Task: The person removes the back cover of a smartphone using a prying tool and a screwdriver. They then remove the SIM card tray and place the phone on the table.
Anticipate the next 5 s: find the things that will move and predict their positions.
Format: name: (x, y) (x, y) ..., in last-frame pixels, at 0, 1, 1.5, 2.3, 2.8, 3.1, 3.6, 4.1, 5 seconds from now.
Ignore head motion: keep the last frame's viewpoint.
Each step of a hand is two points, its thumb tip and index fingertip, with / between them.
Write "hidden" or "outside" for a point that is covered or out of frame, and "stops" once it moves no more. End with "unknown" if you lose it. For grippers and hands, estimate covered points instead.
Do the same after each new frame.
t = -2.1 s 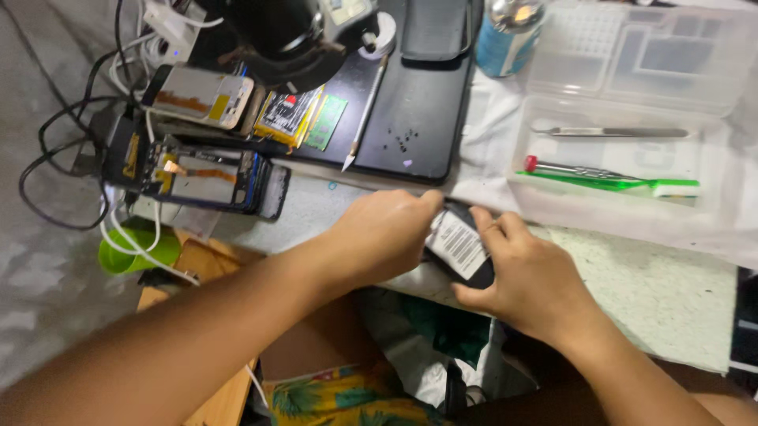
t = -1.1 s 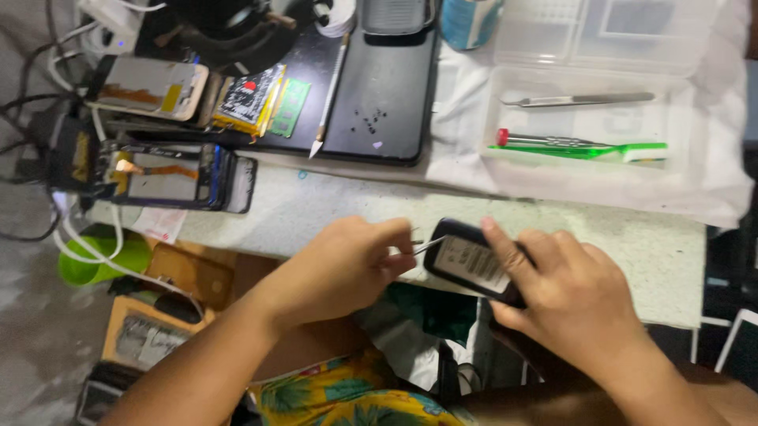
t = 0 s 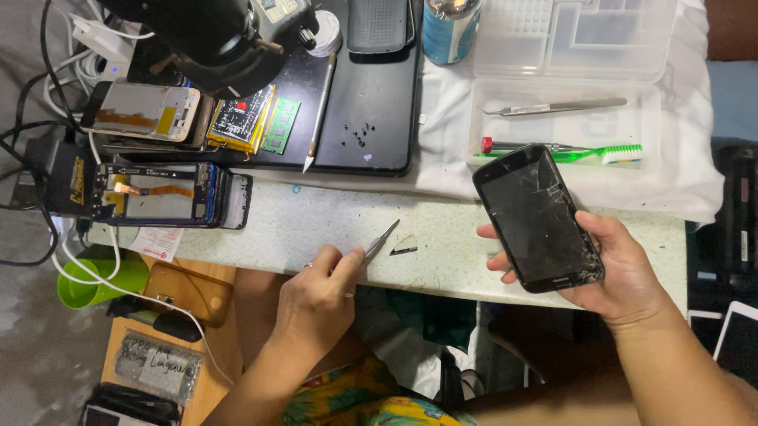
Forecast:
black smartphone with cracked screen: (538, 218) (530, 210) (532, 210) (515, 223) (459, 221) (441, 258) (438, 249) (450, 255) (446, 267)
dark blue phone back cover: (378, 24) (378, 24) (378, 24) (378, 24) (378, 24) (378, 24) outside (368, 44) (442, 267)
slim metal prying tool: (374, 246) (381, 257) (398, 291) (385, 279) (361, 262) (359, 175) (415, 80) (389, 141) (342, 255)
small broken screen shard: (404, 246) (404, 246) (425, 278) hidden hidden hidden hidden hidden hidden
left hand: (349, 273)/(361, 252) (348, 279)/(366, 259) (372, 307)/(390, 289) (358, 291)/(366, 279) (354, 268)/(344, 267) (364, 183)/(325, 195) (377, 65)/(379, 64) (366, 133)/(367, 111) (382, 273)/(372, 261)
right hand: (583, 210)/(506, 198) (576, 205)/(499, 200) (576, 209)/(502, 201) (558, 209)/(523, 199) (498, 178)/(469, 203) (447, 230)/(448, 239) (478, 256)/(494, 213) (502, 263)/(506, 242) (485, 286)/(476, 229)

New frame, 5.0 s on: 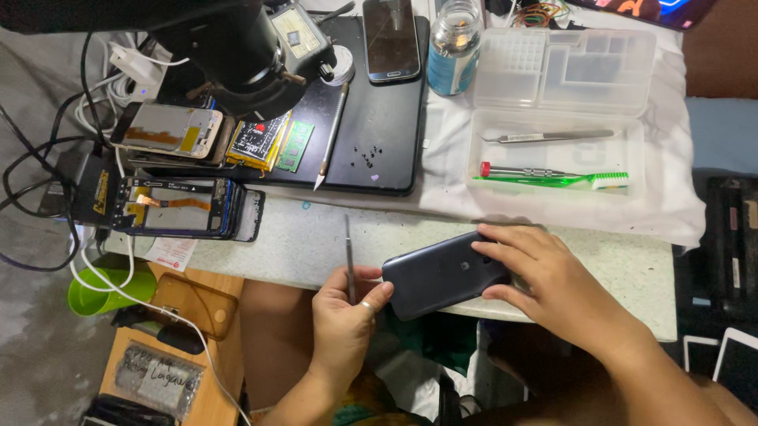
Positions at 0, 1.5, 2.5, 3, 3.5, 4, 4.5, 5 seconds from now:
black smartphone with cracked screen: (448, 279) (432, 284) (450, 300) (449, 301) (431, 278) (383, 87) (383, 60) (393, 53)
dark blue phone back cover: (445, 275) (429, 280) (450, 298) (449, 299) (430, 276) (382, 84) (382, 58) (393, 51)
black Samsung smartphone: (391, 39) (391, 39) (391, 39) (384, 46) (352, 169) (270, 249) (289, 260) (382, 248)
slim metal prying tool: (351, 266) (423, 325) (427, 92) (425, 112) (329, 208) (181, 355) (186, 357) (292, 264)
left hand: (388, 284)/(378, 272) (407, 338)/(398, 334) (410, 101)/(398, 71) (390, 83)/(391, 66) (318, 247)/(306, 212) (242, 319)/(235, 313) (253, 320)/(248, 315) (329, 265)/(337, 265)
right hand: (485, 297)/(476, 244) (450, 307)/(430, 257) (433, 328)/(411, 295) (427, 334)/(401, 304) (436, 343)/(395, 334) (398, 105)/(366, 109) (401, 81)/(383, 73) (452, 196)/(452, 176)

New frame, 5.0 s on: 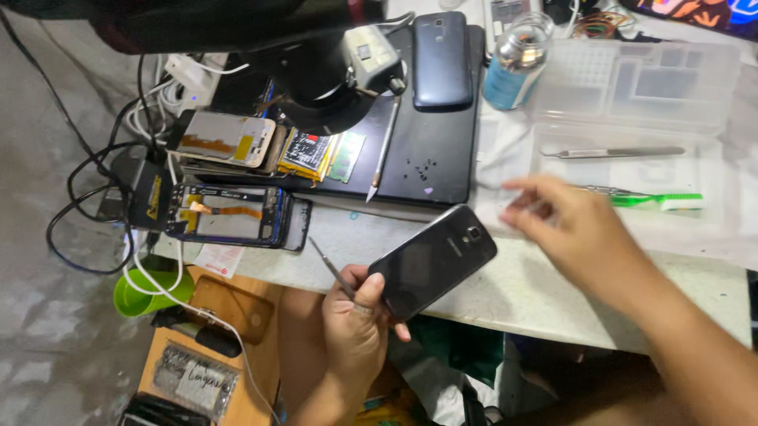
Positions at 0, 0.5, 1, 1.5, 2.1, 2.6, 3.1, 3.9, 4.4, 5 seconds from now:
black Samsung smartphone: (432, 263) (509, 252) (516, 252) (512, 256) (513, 257) (517, 258) (528, 248) (519, 244) (535, 244) (533, 241)
slim metal prying tool: (336, 275) (416, 243) (422, 243) (415, 243) (414, 242) (415, 241) (421, 234) (425, 220) (432, 212) (453, 204)
left hand: (374, 278)/(381, 277) (451, 253)/(456, 237) (467, 288)/(452, 226) (459, 286)/(446, 235) (453, 272)/(447, 242) (453, 274)/(450, 249) (460, 262)/(456, 248) (446, 220)/(447, 256) (459, 218)/(454, 244) (481, 207)/(488, 247)
right hand: (507, 212)/(505, 191) (573, 255)/(558, 227) (573, 276)/(562, 220) (571, 285)/(551, 229) (572, 275)/(552, 236) (574, 269)/(553, 235) (587, 252)/(562, 229) (587, 241)/(577, 259) (611, 229)/(615, 268) (586, 228)/(573, 252)

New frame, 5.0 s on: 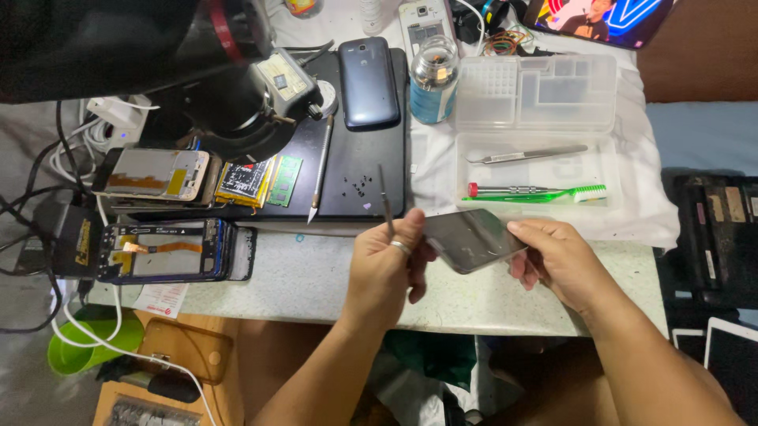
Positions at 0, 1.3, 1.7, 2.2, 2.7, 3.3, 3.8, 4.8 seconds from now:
black Samsung smartphone: (467, 240) (470, 281) (463, 281) (455, 277) (464, 264) (466, 256) (465, 252) (473, 275)
slim metal prying tool: (387, 213) (409, 276) (397, 270) (394, 269) (407, 272) (417, 272) (415, 260) (415, 239)
left hand: (412, 213)/(424, 251) (419, 296)/(420, 278) (407, 287)/(408, 264) (401, 278)/(402, 254) (420, 277)/(416, 255) (430, 273)/(431, 253) (430, 267)/(430, 245) (393, 254)/(397, 240)
right hand: (516, 224)/(509, 247) (501, 286)/(502, 264) (497, 285)/(502, 270) (491, 278)/(497, 267) (485, 284)/(483, 266) (489, 270)/(490, 253) (486, 269)/(485, 250) (477, 307)/(463, 288)

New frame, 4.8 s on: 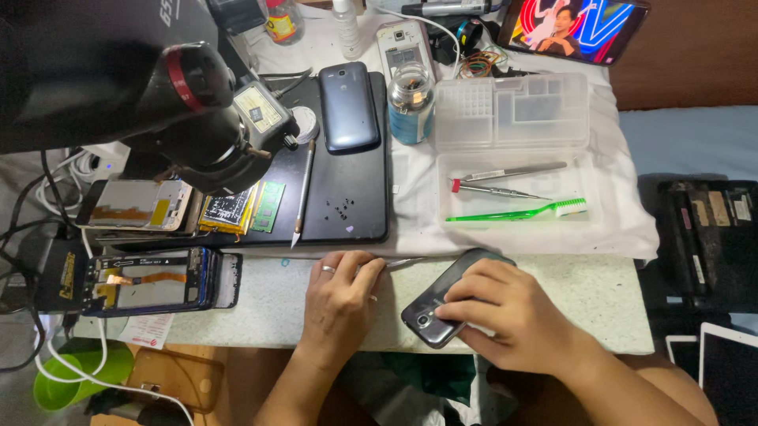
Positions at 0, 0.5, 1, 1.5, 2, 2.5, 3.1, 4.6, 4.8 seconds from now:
black Samsung smartphone: (454, 296) (469, 285) (487, 268) (481, 271) (487, 274) (486, 274) (487, 272) (485, 270) (489, 259)
clear plastic hinged tool box: (516, 154) (527, 153) (550, 173) (523, 195) stops
left hand: (376, 277)/(379, 262) (508, 112)/(506, 100) (520, 138)/(519, 124) (503, 134)/(505, 135) (531, 67)/(537, 67) (523, 62)/(528, 68) (524, 70)/(526, 75) (538, 84)/(535, 71) (555, 90)/(556, 85)
right hand: (459, 328)/(443, 311) (478, 292)/(480, 278) (491, 269)/(499, 254) (484, 275)/(490, 262) (493, 280)/(494, 263) (494, 277)/(497, 263) (490, 277)/(496, 266) (489, 267)/(491, 254) (504, 247)/(500, 241)

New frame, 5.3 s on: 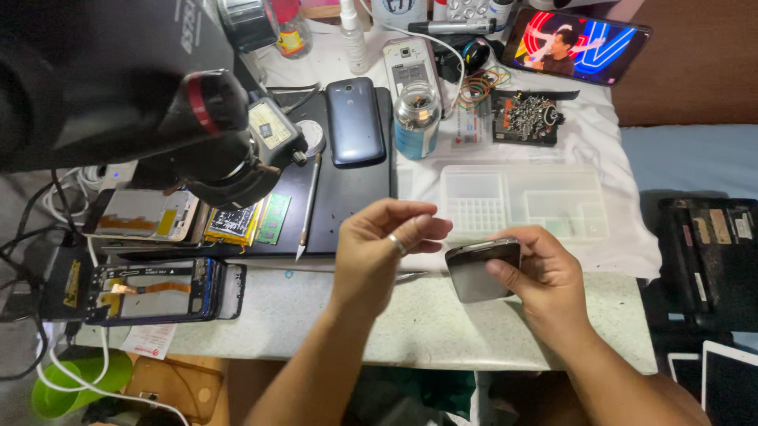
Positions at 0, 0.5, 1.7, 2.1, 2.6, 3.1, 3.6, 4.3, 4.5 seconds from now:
black Samsung smartphone: (483, 270) (470, 275) (486, 284) (485, 287) (490, 285) (492, 285) (490, 290) (501, 276) (511, 267)
left hand: (424, 220)/(431, 210) (450, 274)/(443, 264) (463, 288)/(460, 281) (462, 290)/(459, 283) (458, 298)/(464, 291) (468, 293)/(463, 294) (470, 300)/(465, 300) (467, 283)/(460, 281) (471, 270)/(464, 257)
right hand: (491, 266)/(495, 239) (476, 288)/(481, 269) (472, 296)/(476, 276) (473, 297)/(474, 278) (474, 295)/(477, 277) (481, 293)/(483, 277) (481, 297)/(483, 283) (497, 286)/(504, 273) (507, 280)/(514, 265)

